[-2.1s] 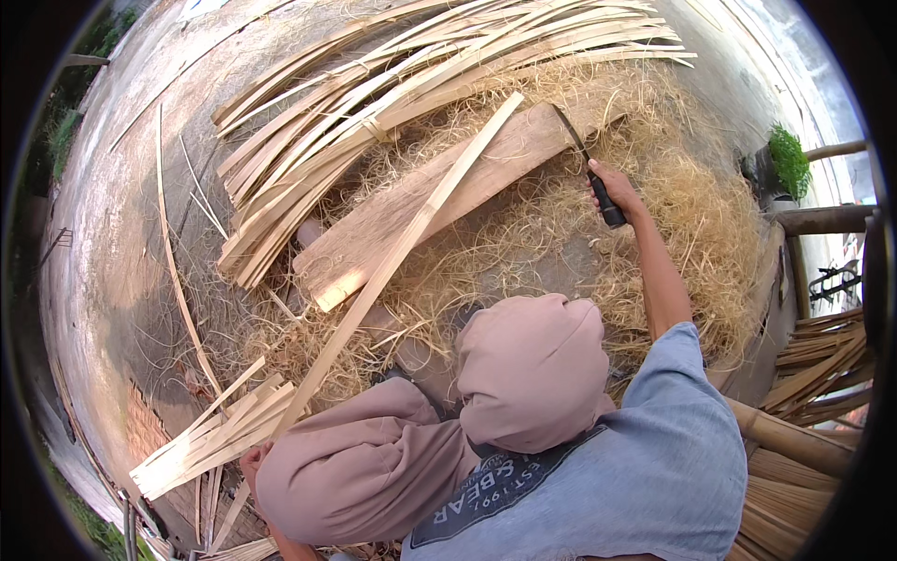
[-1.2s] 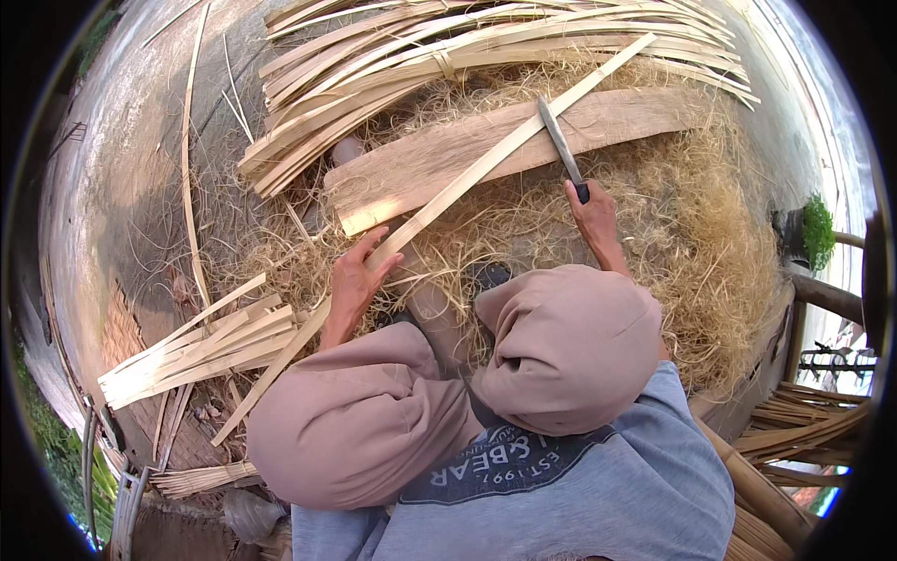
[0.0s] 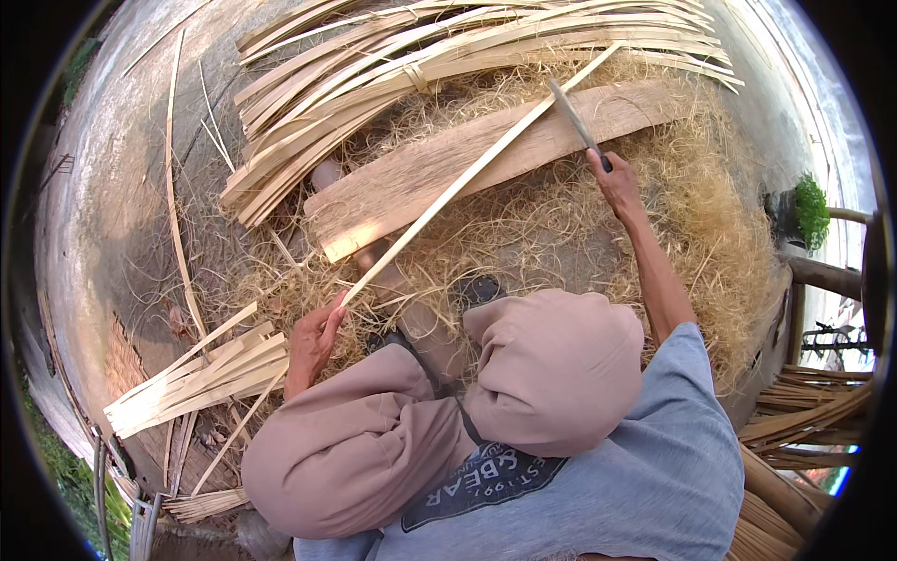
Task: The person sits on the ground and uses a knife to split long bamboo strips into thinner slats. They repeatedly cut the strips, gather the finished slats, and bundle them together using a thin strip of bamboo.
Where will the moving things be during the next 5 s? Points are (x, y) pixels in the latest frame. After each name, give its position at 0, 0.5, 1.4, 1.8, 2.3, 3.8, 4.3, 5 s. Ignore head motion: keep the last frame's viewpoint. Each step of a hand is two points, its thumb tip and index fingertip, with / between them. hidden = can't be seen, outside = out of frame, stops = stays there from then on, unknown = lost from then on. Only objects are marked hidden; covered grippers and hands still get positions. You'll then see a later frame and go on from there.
knife with black handle: (580, 126) (427, 245) (566, 155) (494, 202) (488, 197) (554, 137) (553, 138) (510, 190)
long bamboo strip: (392, 252) (396, 253) (404, 238) (407, 239) (400, 232) (389, 245) (380, 265) (402, 236)
left hand: (341, 310)/(341, 293) (378, 282)/(364, 292) (364, 280)/(374, 252) (363, 281)/(381, 245) (326, 303)/(337, 275) (327, 322)/(313, 334) (295, 391)/(285, 384) (394, 260)/(387, 241)
right hand: (590, 161)/(602, 184) (474, 254)/(500, 252) (579, 180)/(594, 204) (521, 231)/(542, 229) (512, 227)/(536, 235) (562, 167)/(578, 188) (563, 167)/(582, 187) (525, 225)/(544, 241)

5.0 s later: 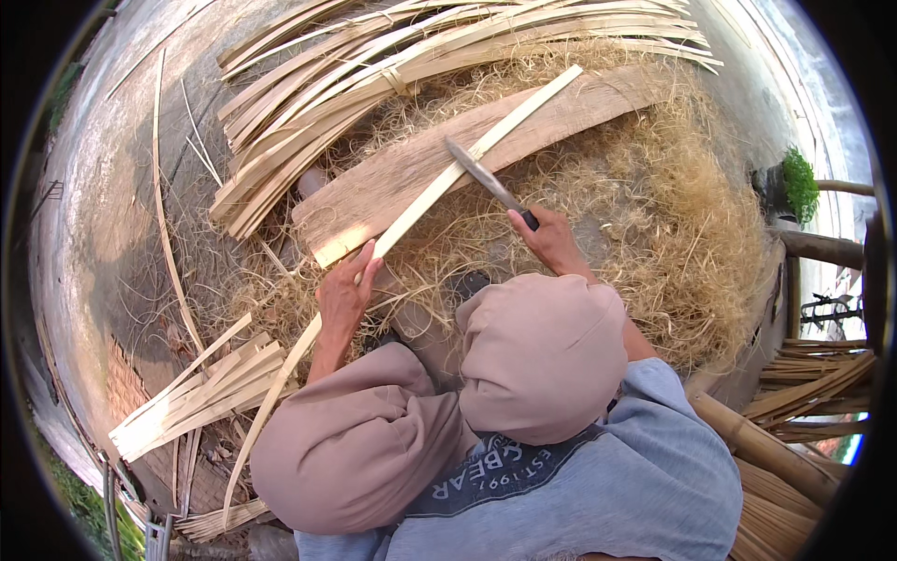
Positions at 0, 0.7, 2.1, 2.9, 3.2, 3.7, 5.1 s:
knife with black handle: (492, 182) (507, 166) (462, 237) (550, 124) (526, 151) (566, 112) (572, 140)
long bamboo strip: (388, 238) (393, 245) (384, 266) (377, 273) (384, 265) (391, 259) (364, 260)
left hand: (382, 263)/(374, 244) (389, 266)/(380, 245) (360, 300)/(359, 283) (330, 344)/(319, 324) (393, 266)/(385, 291) (389, 263)/(382, 274) (369, 263)/(356, 300)
right hand: (510, 216)/(531, 231) (528, 199)/(549, 207) (508, 260)/(522, 245) (571, 159)/(587, 157) (531, 185)/(546, 183) (573, 149)/(588, 152) (576, 180)/(591, 184)

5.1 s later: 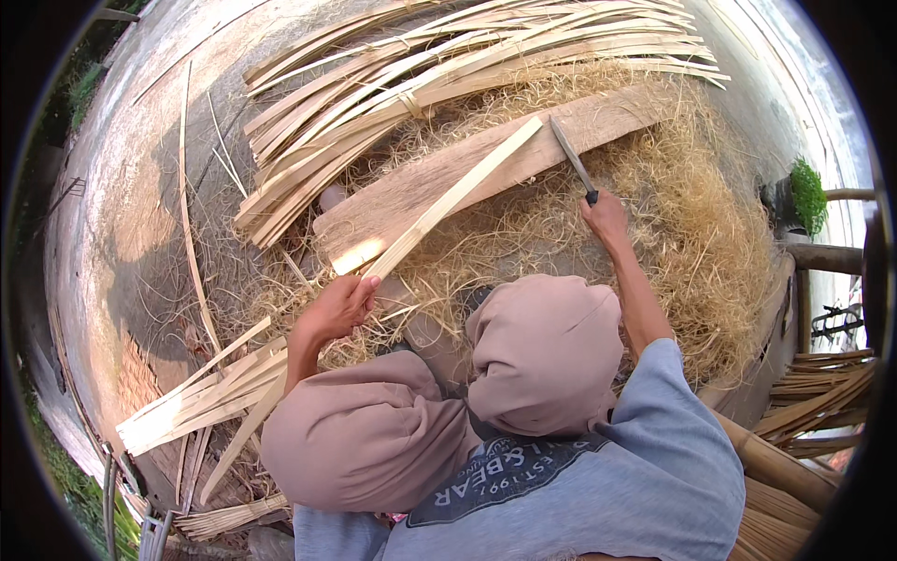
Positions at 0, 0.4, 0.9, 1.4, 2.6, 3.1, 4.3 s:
knife with black handle: (575, 160) (544, 176) (544, 176) (544, 176) (544, 176) (544, 176) (571, 169)
long bamboo strip: (376, 272) (288, 326) (257, 404) (252, 401) (224, 400) (222, 400) hidden
left hand: (381, 276)/(367, 309) (315, 311)/(303, 338) (314, 381)/(337, 380) (286, 376)/(281, 366) (233, 384)/(233, 383) (187, 327)/(187, 321) (305, 214)/(270, 174)
right hand: (580, 199)/(595, 203) (484, 192)/(463, 160) (354, 331)/(380, 328) (358, 332)/(374, 323) (369, 295)/(384, 292) (418, 210)/(423, 205) (572, 215)/(588, 200)

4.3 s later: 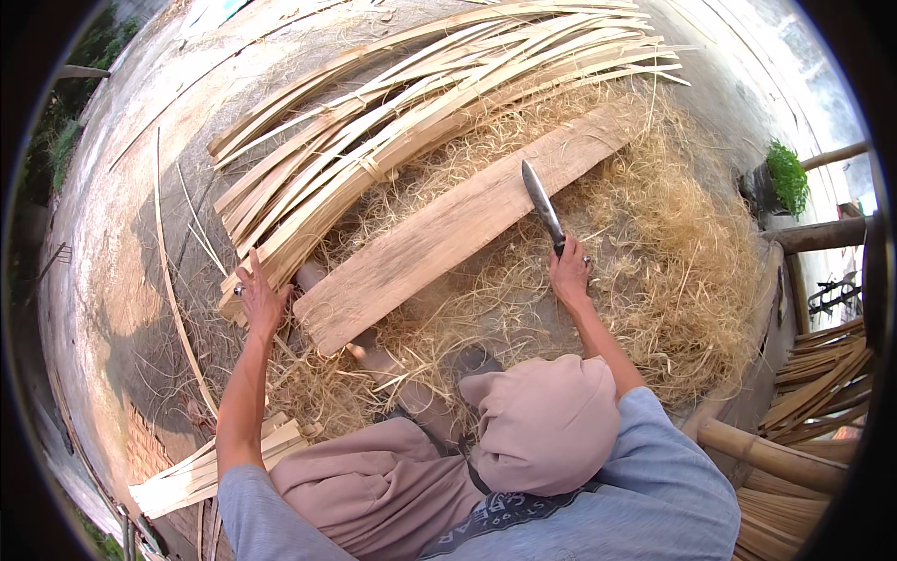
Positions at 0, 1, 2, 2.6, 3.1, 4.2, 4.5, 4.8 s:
knife with black handle: (545, 210) (544, 211) (517, 240) stops
tied bundle of bamboo strips: (371, 165) (358, 145) (362, 199) stops
bunch of pale bamboo slats: (207, 470) (207, 470) (207, 470) (207, 470) (213, 480) (159, 363) (148, 315) (197, 271)
left hand: (287, 288)/(247, 252) (240, 277)/(219, 243) (278, 319)/(248, 285) (268, 485)/(274, 489) (244, 488)/(261, 480) (163, 451)/(154, 417) (126, 377)/(127, 349) (173, 296)/(183, 285)
right hand: (553, 255)/(567, 236) (551, 252)/(565, 233) (401, 186)/(398, 188) (251, 413)/(259, 399) (254, 474)/(221, 437) (413, 117)/(319, 105) (506, 39)/(435, 6) (450, 250)/(400, 224)

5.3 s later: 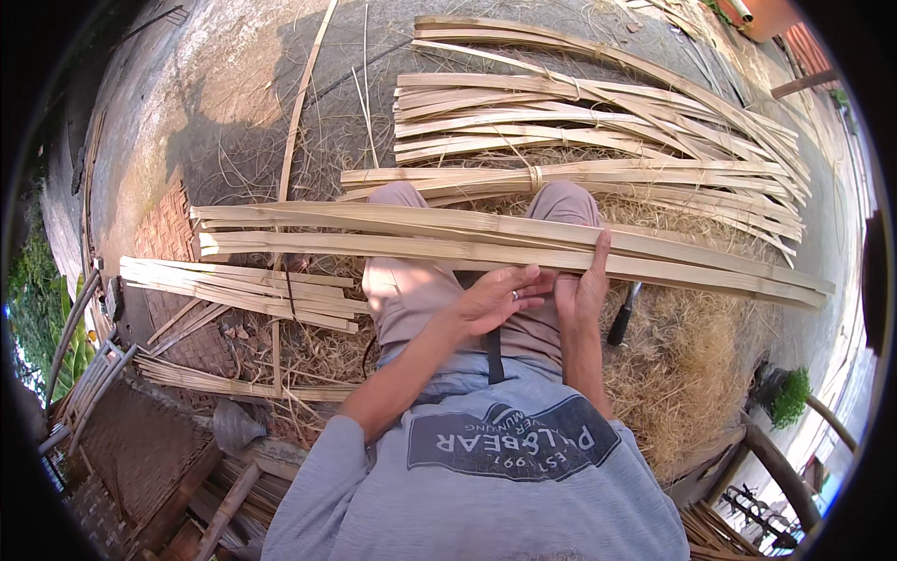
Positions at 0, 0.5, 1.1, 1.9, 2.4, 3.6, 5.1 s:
bunch of pale bamboo slats: (512, 241) (534, 253) (549, 254) (475, 240) (566, 225) (509, 190) (443, 229)
left hand: (535, 267)/(550, 268) (499, 217)/(485, 221) (542, 226)/(533, 221) (384, 255)/(360, 191) (375, 272)/(367, 185) (490, 198)/(488, 160) (317, 271)/(320, 286)
right hand: (609, 236)/(595, 225) (612, 250)/(593, 237) (609, 250)/(592, 237) (739, 258)/(728, 247) (765, 228)/(756, 217) (478, 190)/(491, 155) (431, 265)/(435, 278)

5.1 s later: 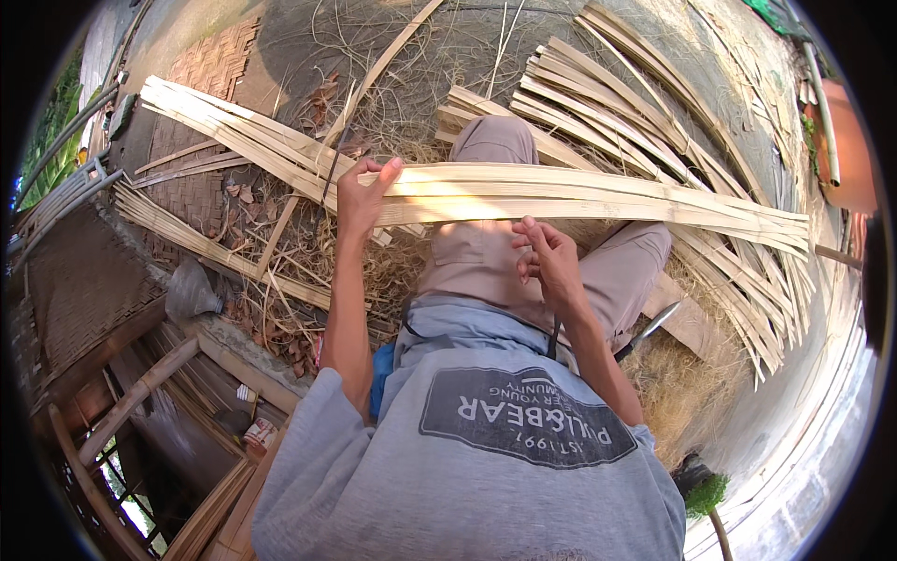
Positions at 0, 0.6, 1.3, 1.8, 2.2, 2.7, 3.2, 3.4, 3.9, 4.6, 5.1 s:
bunch of pale bamboo slats: (582, 196) (586, 196) (589, 198) (583, 199) (584, 201) (574, 198) (569, 199) (568, 198) (564, 200) (571, 202) (571, 202)
left hand: (400, 164)/(388, 181) (400, 161)/(386, 180) (371, 158)/(385, 170) (392, 163)/(390, 174) (354, 168)/(381, 155) (334, 174)/(376, 156) (371, 217)/(377, 227) (381, 230)/(385, 230) (378, 232)/(385, 227) (397, 246)/(405, 252) (383, 240)/(395, 245)
right hand: (530, 219)/(515, 233) (616, 230)/(603, 227) (513, 202)/(513, 203) (462, 147)/(470, 147) (497, 213)/(501, 205) (473, 224)/(471, 214) (431, 213)/(421, 192) (422, 212)/(407, 195) (392, 186)/(389, 187) (455, 242)/(449, 223) (452, 269)/(450, 264)

